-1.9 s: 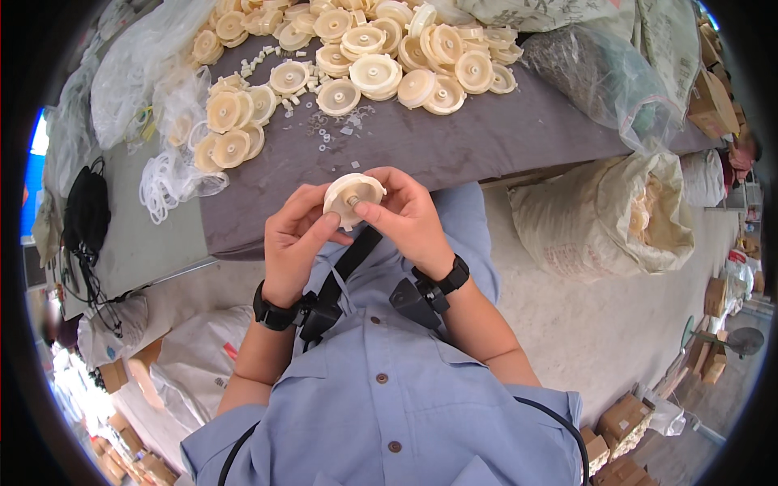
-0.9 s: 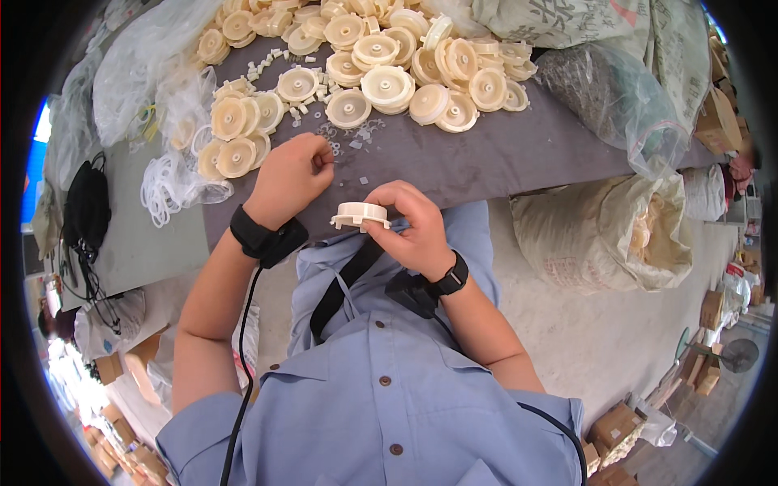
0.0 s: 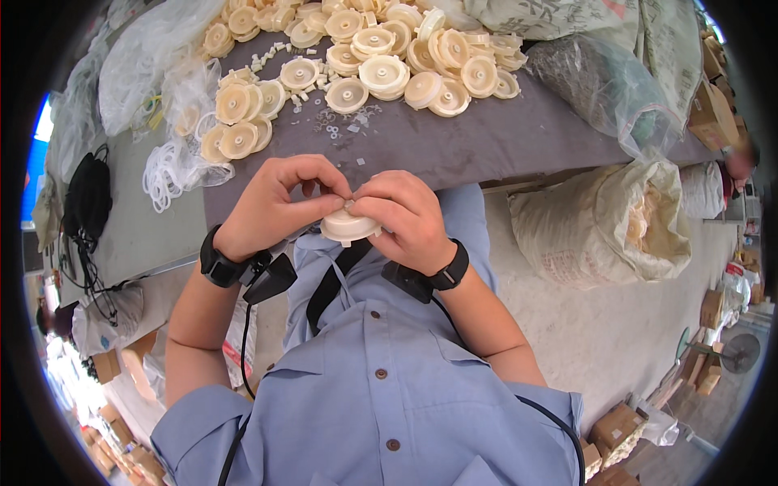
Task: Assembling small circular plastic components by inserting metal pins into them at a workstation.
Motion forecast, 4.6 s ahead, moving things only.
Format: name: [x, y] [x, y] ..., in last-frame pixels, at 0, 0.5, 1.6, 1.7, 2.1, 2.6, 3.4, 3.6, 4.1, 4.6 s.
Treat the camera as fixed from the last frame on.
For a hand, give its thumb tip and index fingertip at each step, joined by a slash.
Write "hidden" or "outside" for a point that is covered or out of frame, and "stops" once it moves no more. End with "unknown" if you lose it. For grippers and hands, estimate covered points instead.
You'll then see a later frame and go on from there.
cream plastic disc: [350, 225] [357, 228] [350, 248] [350, 247] [351, 239] [292, 166] [277, 165] stops
left hand: [335, 204]/[342, 198] [335, 217]/[351, 202] [330, 253]/[339, 232] [332, 253]/[339, 231] [329, 243]/[338, 217] [279, 153]/[278, 137] [289, 105]/[293, 99] [286, 108]/[291, 101] [279, 105]/[285, 104] [351, 169]/[354, 154]
right hand: [368, 221]/[357, 205] [372, 229]/[361, 213] [356, 244]/[356, 230] [357, 245]/[356, 231] [357, 239]/[355, 219] [353, 185]/[360, 159] [351, 187]/[354, 175] [352, 186]/[354, 176] [355, 182]/[354, 174] [366, 166]/[361, 155]

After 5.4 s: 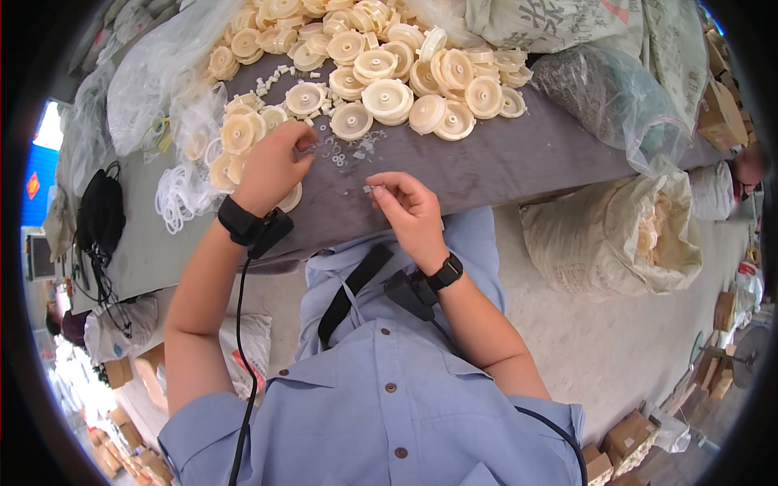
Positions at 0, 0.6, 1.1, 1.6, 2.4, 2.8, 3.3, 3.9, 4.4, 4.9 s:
small white pin with spring: [368, 190] [331, 180] [340, 170] [329, 170] [329, 161] [338, 159] [339, 158] [341, 157] [354, 154] [348, 178]
left hand: [308, 159]/[311, 141] [323, 191]/[319, 179] [310, 170]/[312, 167] [323, 178]/[329, 151] [307, 159]/[321, 155] [289, 146]/[309, 149] [320, 164]/[328, 165] [319, 156]/[327, 152] [331, 171]/[334, 159] [333, 180]/[337, 156]
right hand: [376, 190]/[371, 182] [335, 179]/[333, 171] [332, 179]/[336, 166] [336, 171]/[336, 162] [340, 175]/[340, 162] [342, 168]/[344, 159] [342, 167]/[344, 156] [345, 163]/[348, 157] [363, 152]/[353, 146] [361, 171]/[352, 167]

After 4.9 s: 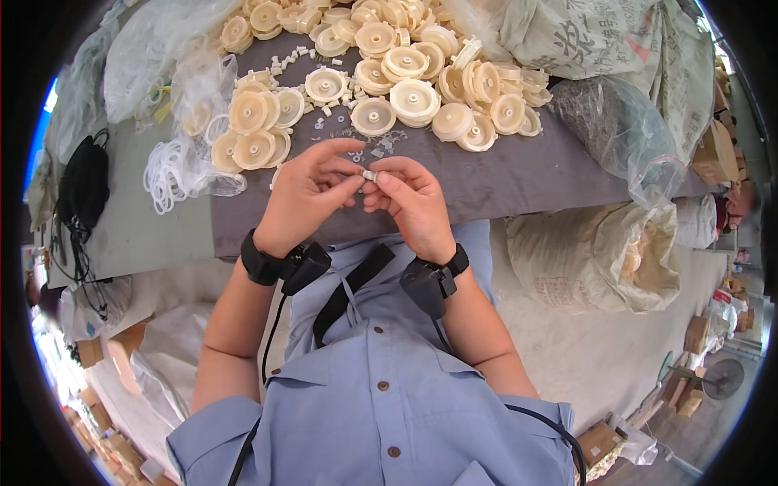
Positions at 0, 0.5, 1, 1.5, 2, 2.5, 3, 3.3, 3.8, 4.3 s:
cream plastic disc: [372, 77] [371, 76] [348, 81] [322, 144] stops
cream plastic disc: hidden hidden [335, 35] [335, 35] [345, 42] [375, 153] [383, 200] [386, 212] [389, 212] [393, 209]
small white pin with spring: [370, 176] [392, 168] [390, 170] [400, 170] [396, 172] [378, 177] [368, 205] [369, 210] [374, 207] [376, 208]
left hand: [354, 176]/[360, 151] [368, 81]/[363, 54] [343, 76]/[336, 71] [314, 80]/[311, 70] [340, 51]/[337, 40] [333, 156]/[335, 140] [346, 212]/[349, 188] [346, 220]/[349, 197] [350, 211]/[356, 194] [355, 218]/[360, 198]
right hand: [384, 171]/[373, 165] [403, 173]/[398, 165] [402, 174]/[397, 165] [410, 175]/[407, 167] [405, 178]/[404, 169] [387, 187]/[386, 174] [376, 213]/[374, 196] [374, 214]/[384, 186] [378, 218]/[378, 186] [378, 211]/[379, 184]

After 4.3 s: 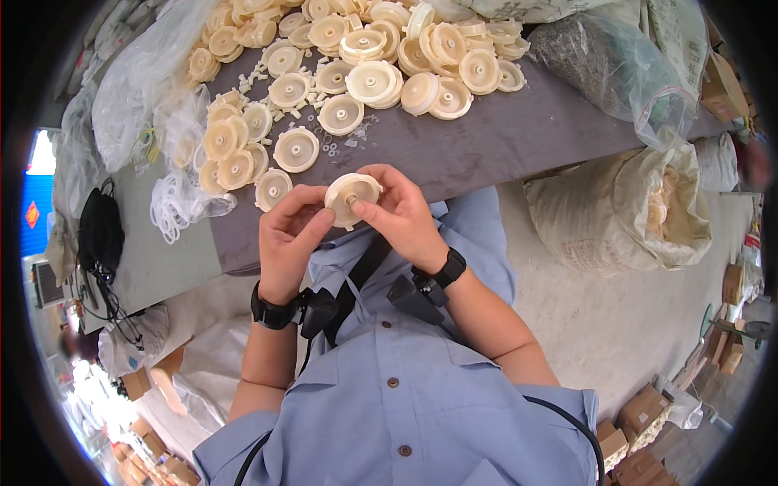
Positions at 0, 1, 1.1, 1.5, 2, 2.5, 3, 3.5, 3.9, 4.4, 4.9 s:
cream plastic disc: [353, 199] [349, 184] [345, 186] [346, 188] [347, 200] [355, 210] [364, 196] [374, 197] [345, 243] [341, 259] [342, 273]
small white pin with spring: [353, 200] [352, 196] [355, 199] [351, 193] [350, 203] [355, 209] [364, 195] [375, 199] hidden hidden hidden
left hand: [330, 215]/[333, 194] [338, 216]/[330, 191] [336, 214]/[328, 192] [331, 214]/[324, 190] [324, 225]/[323, 197] [328, 227]/[333, 201] [330, 190]/[338, 183] [329, 155]/[325, 154] [333, 219]/[332, 210] [313, 248]/[326, 234] [327, 290]/[333, 245]
right hand: [355, 203]/[354, 175] [358, 199]/[368, 185] [359, 202]/[370, 189] [361, 198]/[354, 191] [361, 197]/[373, 163] [358, 216]/[357, 183] [362, 195]/[359, 178] [371, 203]/[374, 183] [357, 240]/[353, 222] [356, 252]/[351, 235] [360, 263]/[349, 247]

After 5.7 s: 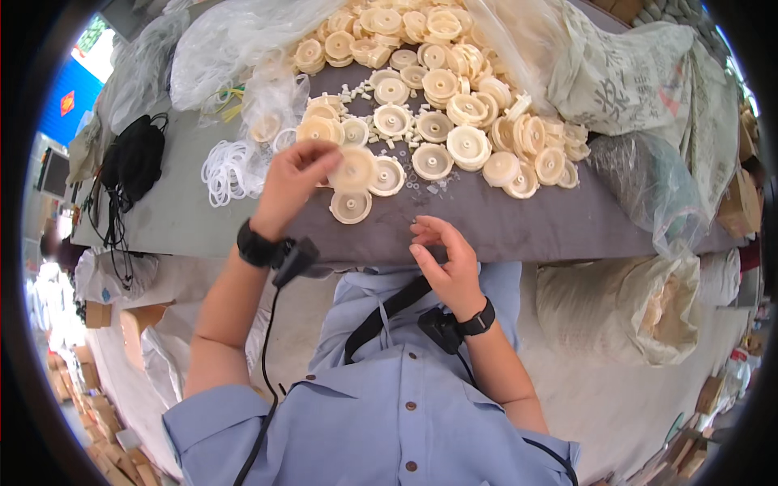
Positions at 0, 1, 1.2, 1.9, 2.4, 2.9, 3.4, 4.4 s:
cream plastic disc: [353, 169] [316, 124] stops
small metal spring: hidden hidden hidden hidden hidden [389, 126] [391, 119] [368, 139]
left hand: [335, 158]/[339, 152] [243, 156]/[243, 151] [260, 161]/[258, 157] [279, 158]/[273, 155] [279, 166]/[273, 163] [255, 134]/[252, 127] [356, 108]/[369, 105] [357, 146]/[360, 132]
right hand: [412, 250]/[419, 221] [436, 220]/[427, 219] [425, 207]/[421, 210] [370, 96]/[371, 94] [371, 100]/[372, 98] [397, 126]/[391, 122] [401, 119]/[394, 116] [375, 144]/[373, 134]

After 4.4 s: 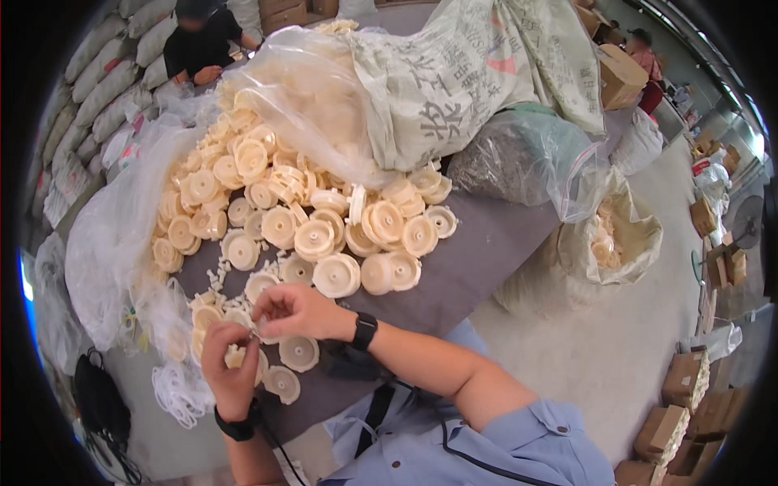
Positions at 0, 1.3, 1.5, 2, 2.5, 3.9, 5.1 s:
small white plastic pin: [253, 334] [259, 331] [257, 333] [258, 332] [259, 332] [259, 335] [284, 307]
small metal spring: [257, 328] [263, 328] [260, 331] [261, 330] [262, 331] [261, 333] [286, 305]
left hand: [253, 340]/[246, 332] [262, 341]/[249, 333] [261, 345]/[244, 335] [262, 342]/[246, 332] [254, 339]/[247, 330] [258, 343]/[252, 329] [272, 328]/[260, 321]
right hand: [264, 330]/[257, 319] [269, 337]/[259, 322] [269, 341]/[257, 324] [268, 336]/[258, 319] [269, 338]/[262, 327] [270, 335]/[265, 326] [309, 304]/[298, 299]

